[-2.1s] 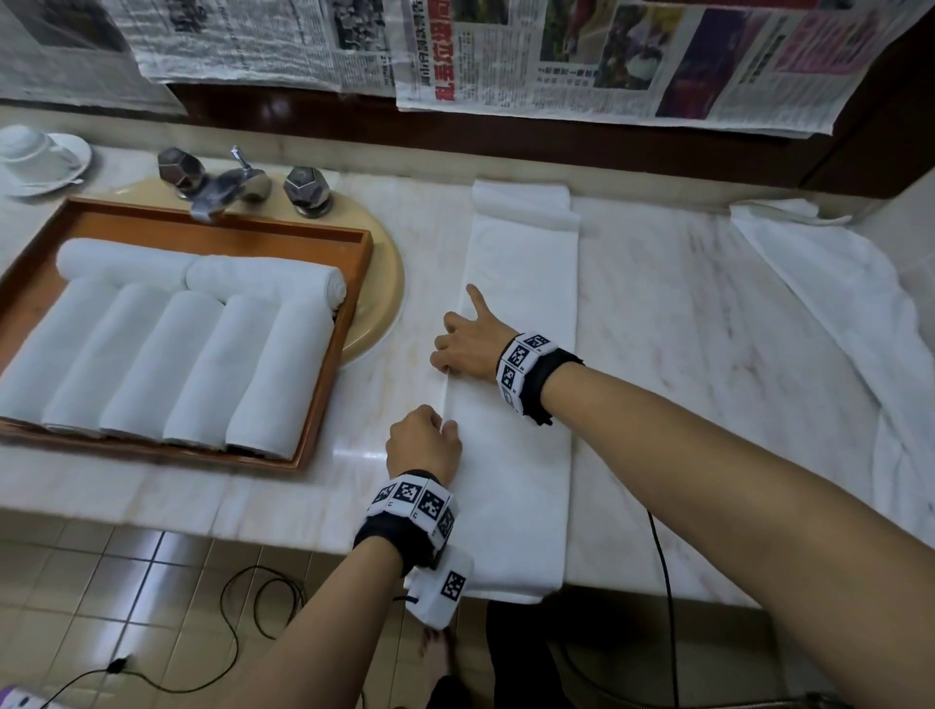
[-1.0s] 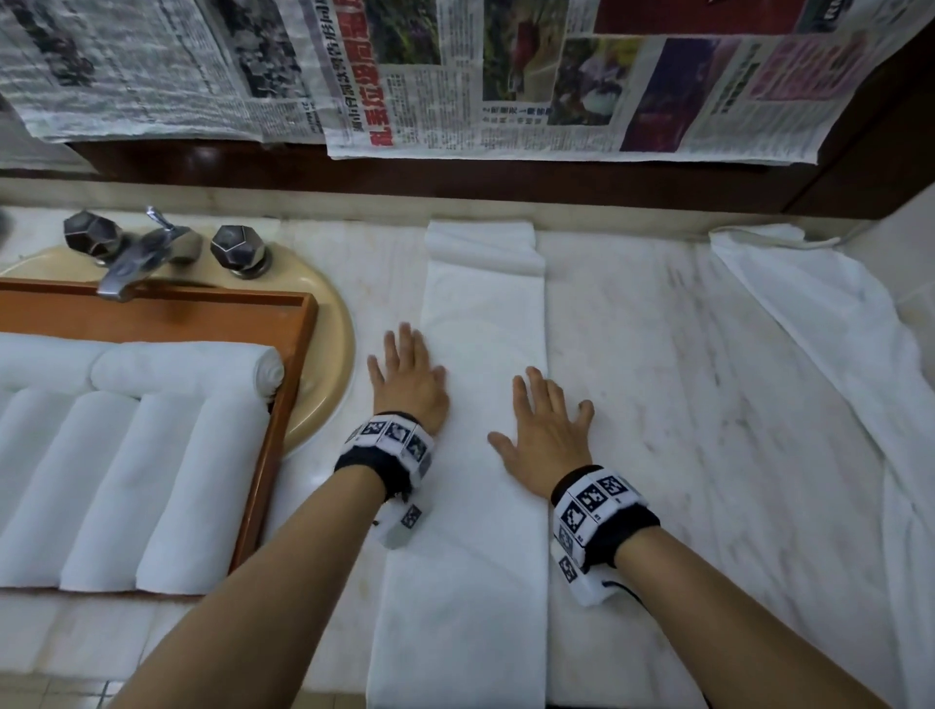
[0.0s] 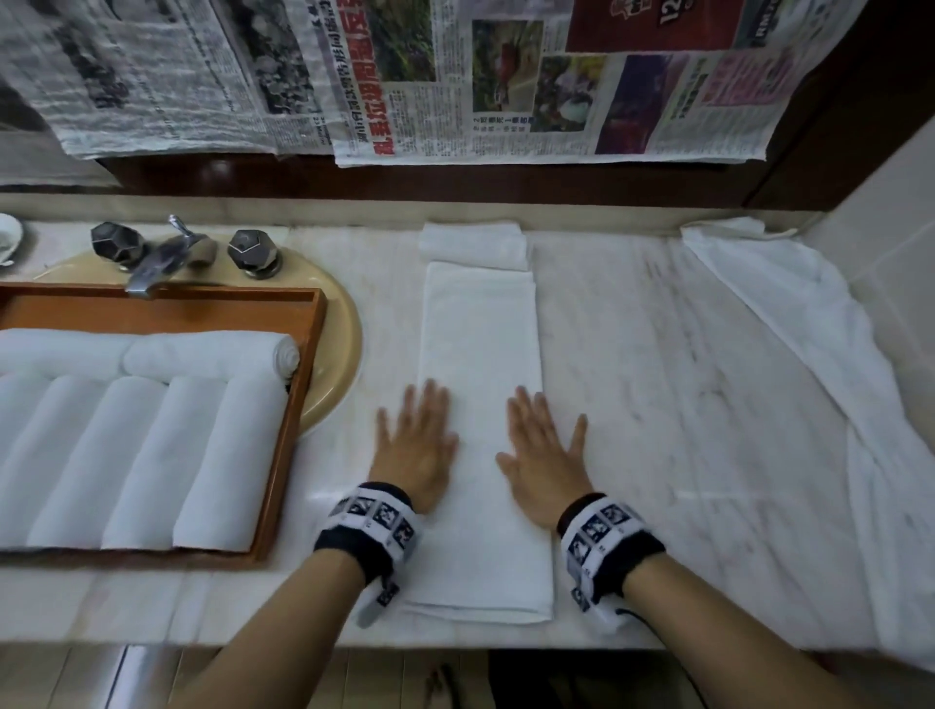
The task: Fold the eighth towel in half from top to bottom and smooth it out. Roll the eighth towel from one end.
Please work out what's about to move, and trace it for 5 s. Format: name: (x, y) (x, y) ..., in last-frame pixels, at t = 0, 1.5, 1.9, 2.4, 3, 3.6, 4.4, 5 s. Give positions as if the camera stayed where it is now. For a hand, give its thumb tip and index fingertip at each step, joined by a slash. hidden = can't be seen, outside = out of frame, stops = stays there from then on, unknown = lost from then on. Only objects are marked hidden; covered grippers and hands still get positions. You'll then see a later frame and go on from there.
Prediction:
white towel (eighth): (479, 417) (477, 447) (480, 443) (482, 440) (482, 434) (483, 433) (481, 426) (483, 423)
left hand: (452, 436)/(442, 393) (443, 608)/(436, 585) (422, 611)/(424, 598) (418, 584)/(416, 581) (423, 581)/(432, 577) (429, 581)/(432, 567) (424, 552)/(430, 547) (436, 564)/(434, 544)
right hand: (500, 457)/(513, 406) (491, 624)/(495, 590) (528, 613)/(520, 600) (546, 589)/(542, 588) (534, 605)/(529, 609) (539, 592)/(528, 581) (549, 563)/(537, 560) (535, 595)/(532, 588)

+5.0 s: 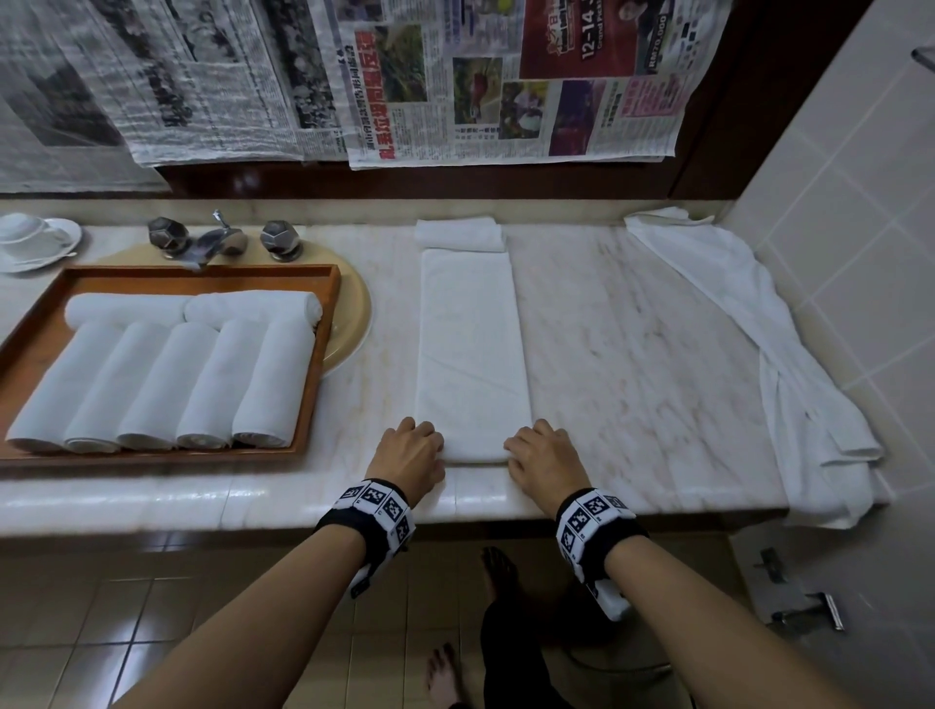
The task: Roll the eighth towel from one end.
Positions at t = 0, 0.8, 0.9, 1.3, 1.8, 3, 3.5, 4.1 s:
left hand: (439, 454)/(437, 445) (434, 449)/(444, 449) (439, 453)/(445, 450) (427, 486)/(430, 471) (444, 440)/(446, 437) (452, 438)/(460, 435) (451, 484)/(462, 463) (441, 476)/(458, 460)
right hand: (519, 479)/(516, 472) (514, 487)/(512, 479) (508, 491)/(509, 480) (530, 472)/(512, 459) (516, 443)/(513, 443) (506, 454)/(498, 449) (508, 459)/(490, 451) (498, 493)/(482, 456)

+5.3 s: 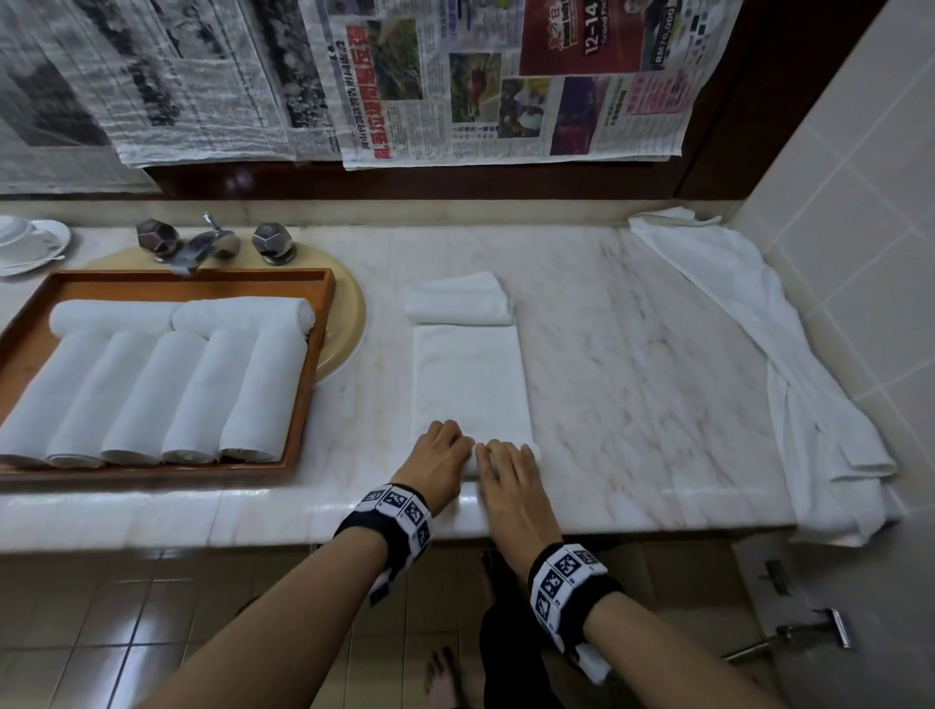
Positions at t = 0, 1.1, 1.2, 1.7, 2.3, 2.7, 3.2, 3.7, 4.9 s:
white towel (eighth): (467, 380) (468, 399) (469, 399) (468, 409) (469, 415) (468, 402) (470, 408) (472, 383) (473, 377)
left hand: (448, 464)/(465, 456) (453, 491)/(468, 459) (452, 484)/(467, 458) (458, 492)/(474, 456) (461, 492)/(475, 451) (455, 462)/(473, 433) (462, 464)/(473, 431) (462, 452)/(471, 434) (462, 436)/(476, 411)
right hand: (495, 504)/(484, 453) (503, 491)/(486, 453) (500, 495)/(488, 452) (508, 479)/(488, 454) (507, 469)/(487, 444) (508, 472)/(493, 432) (511, 371)/(502, 371) (495, 414)/(490, 395) (502, 419)/(493, 400)

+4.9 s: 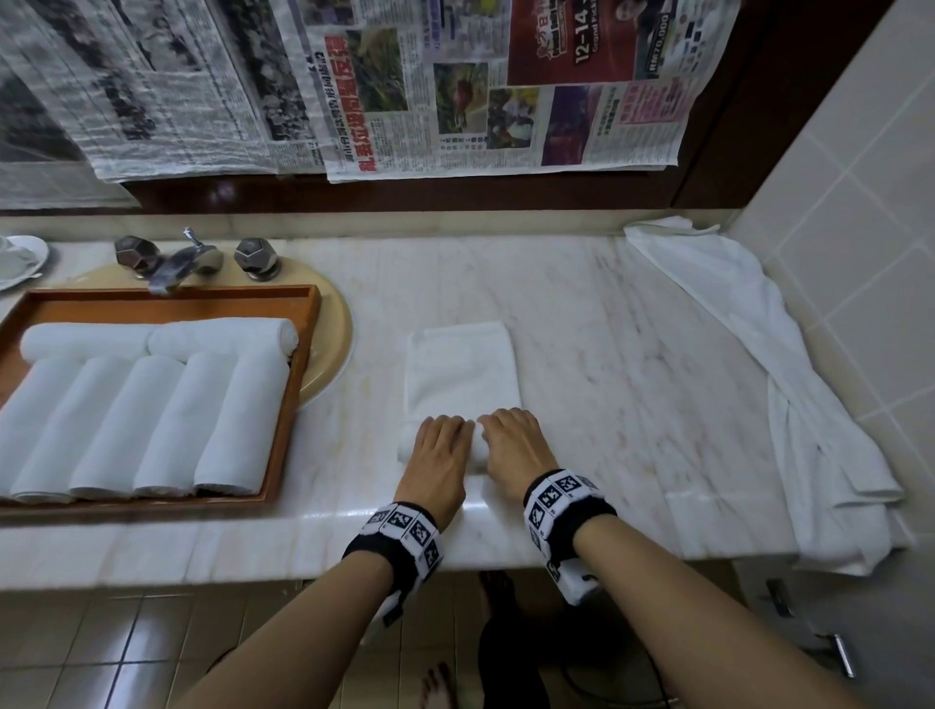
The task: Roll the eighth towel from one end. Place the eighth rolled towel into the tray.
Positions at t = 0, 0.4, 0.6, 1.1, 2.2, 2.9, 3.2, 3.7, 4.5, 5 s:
white towel (eighth): (462, 401) (460, 384) (461, 378) (462, 358) (468, 342) (329, 314) (220, 279) (251, 300) (241, 312) (241, 312)
left hand: (450, 464)/(465, 436) (458, 420)/(470, 399) (446, 447)/(462, 398) (459, 391)/(460, 360) (469, 366)/(451, 315) (361, 357)/(360, 313) (240, 319)/(241, 275) (270, 320)/(265, 296) outside outside
right hand: (492, 444)/(483, 424) (501, 447)/(480, 411) (490, 401)/(475, 394) (505, 421)/(484, 379) (478, 370)/(474, 308) (348, 354)/(376, 318) (248, 319)/(291, 280) (263, 346)/(290, 358) (252, 352)/(298, 354) (250, 369)/(298, 361)

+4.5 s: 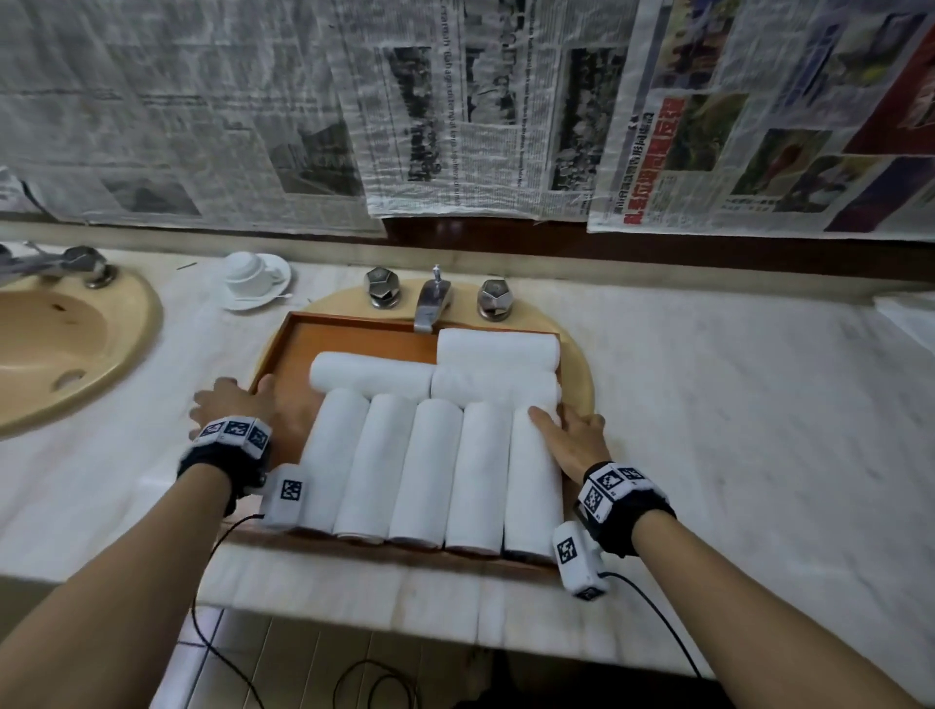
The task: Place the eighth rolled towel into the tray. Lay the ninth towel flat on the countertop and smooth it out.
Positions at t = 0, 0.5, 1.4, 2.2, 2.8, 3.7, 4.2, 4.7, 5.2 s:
white towel (ninth): (912, 319) (912, 319) (912, 319) (912, 319) outside (905, 89) outside outside (839, 300)
orange-brown wooden tray: (409, 434) (403, 452) (706, 451) stops
left hand: (268, 383)/(234, 397) (269, 421)/(247, 459) (366, 372)/(342, 397) outside outside unknown
right hand: (534, 409)/(554, 408) (534, 426)/(556, 416) (593, 403)/(590, 424) outside outside unknown

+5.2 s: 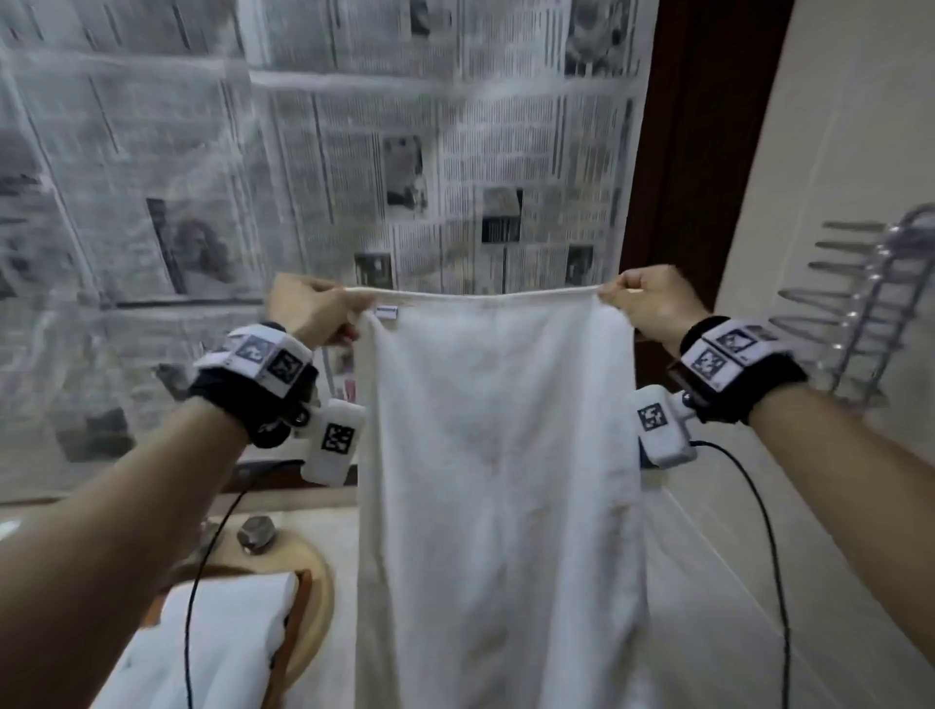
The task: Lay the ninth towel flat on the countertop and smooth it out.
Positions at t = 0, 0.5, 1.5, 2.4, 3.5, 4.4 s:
white towel (ninth): (500, 504) outside (501, 701) outside (503, 702) (494, 681)
left hand: (377, 296)/(364, 307) (426, 580)/(407, 568) outside/(466, 708) outside (467, 612)/(455, 592) (454, 553)/(452, 540)
right hand: (598, 292)/(600, 307) (545, 590)/(561, 546) outside outside (533, 621)/(538, 589) (504, 566)/(495, 543)

